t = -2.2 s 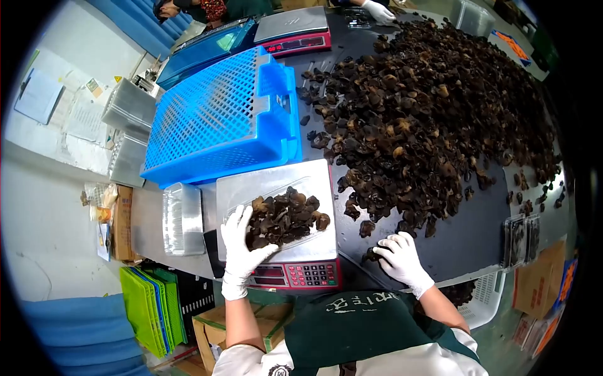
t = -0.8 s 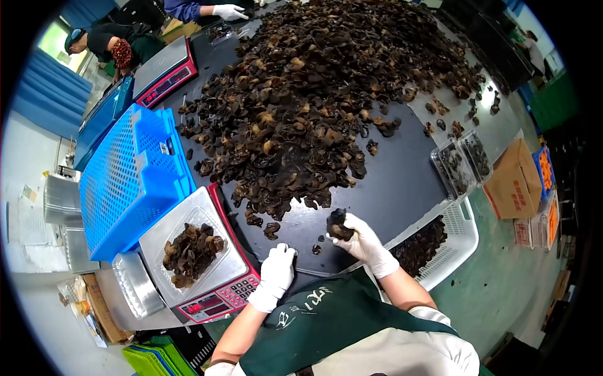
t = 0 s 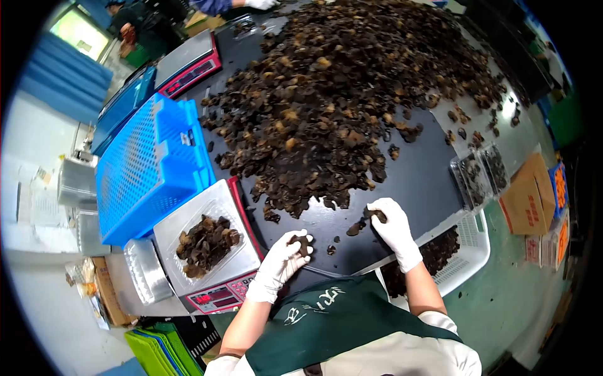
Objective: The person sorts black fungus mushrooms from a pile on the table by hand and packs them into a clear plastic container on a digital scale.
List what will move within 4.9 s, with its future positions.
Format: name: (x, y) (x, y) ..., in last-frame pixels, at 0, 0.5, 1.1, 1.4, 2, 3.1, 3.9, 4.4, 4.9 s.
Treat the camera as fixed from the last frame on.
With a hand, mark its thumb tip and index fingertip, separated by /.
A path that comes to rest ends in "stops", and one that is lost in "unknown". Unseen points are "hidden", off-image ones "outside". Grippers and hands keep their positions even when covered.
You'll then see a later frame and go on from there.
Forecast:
handful of black fungus: (375, 215) (259, 241) (183, 258) hidden hidden hidden hidden hidden hidden
black fungus piece: (301, 244) (175, 264) hidden hidden hidden hidden hidden hidden hidden
black fungus piece: hidden hidden hidden hidden (228, 236) (252, 228) (281, 222) (304, 218) (312, 226)
left hand: (297, 243)/(304, 232) (179, 267)/(167, 255) (169, 280)/(163, 262) (156, 277)/(147, 263) (214, 264)/(194, 240) unknown
right hand: (375, 218)/(372, 209) (255, 248)/(244, 236) (190, 265)/(170, 251) (214, 228)/(201, 213) (227, 246)/(219, 225) (249, 238)/(245, 225) (290, 229)/(288, 216) (307, 219)/(301, 211) (319, 221)/(309, 214)

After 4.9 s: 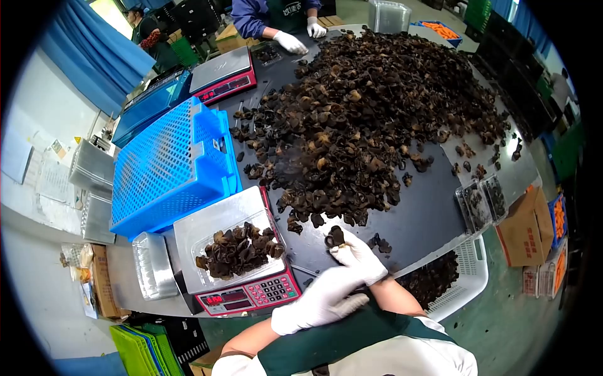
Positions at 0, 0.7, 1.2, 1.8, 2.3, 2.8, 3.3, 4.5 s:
black fungus piece: (334, 237) (291, 240) (287, 221) hidden hidden hidden hidden hidden
left hand: (363, 290)/(369, 274) (266, 261)/(272, 249) (219, 248)/(216, 228) (174, 275)/(167, 264) (195, 273)/(187, 260) (191, 277)/(182, 265) (204, 276)/(193, 261) (213, 288)/(214, 280)
right hand: (342, 233)/(332, 227) (290, 247)/(285, 234) (290, 217)/(286, 208) (313, 220)/(309, 213) (276, 235)/(269, 224) (286, 254)/(282, 253) (278, 235)/(278, 235) (291, 230)/(284, 222)

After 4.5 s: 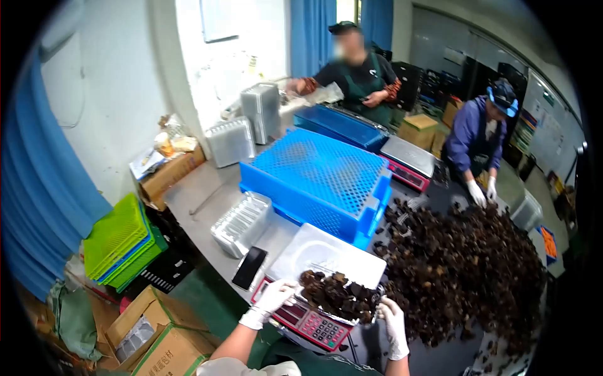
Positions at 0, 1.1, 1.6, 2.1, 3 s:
clear plastic container of black fungus: (339, 296) (337, 200) (324, 172) stops
left hand: (293, 291)/(296, 286) (301, 203)/(301, 199) (263, 222)/(254, 213) (249, 225)/(246, 228) (245, 223)/(245, 226)
right hand: (381, 308)/(380, 299) (375, 232)/(376, 226) (403, 317)/(402, 312) (351, 345)/(350, 342) (350, 353)/(350, 349)

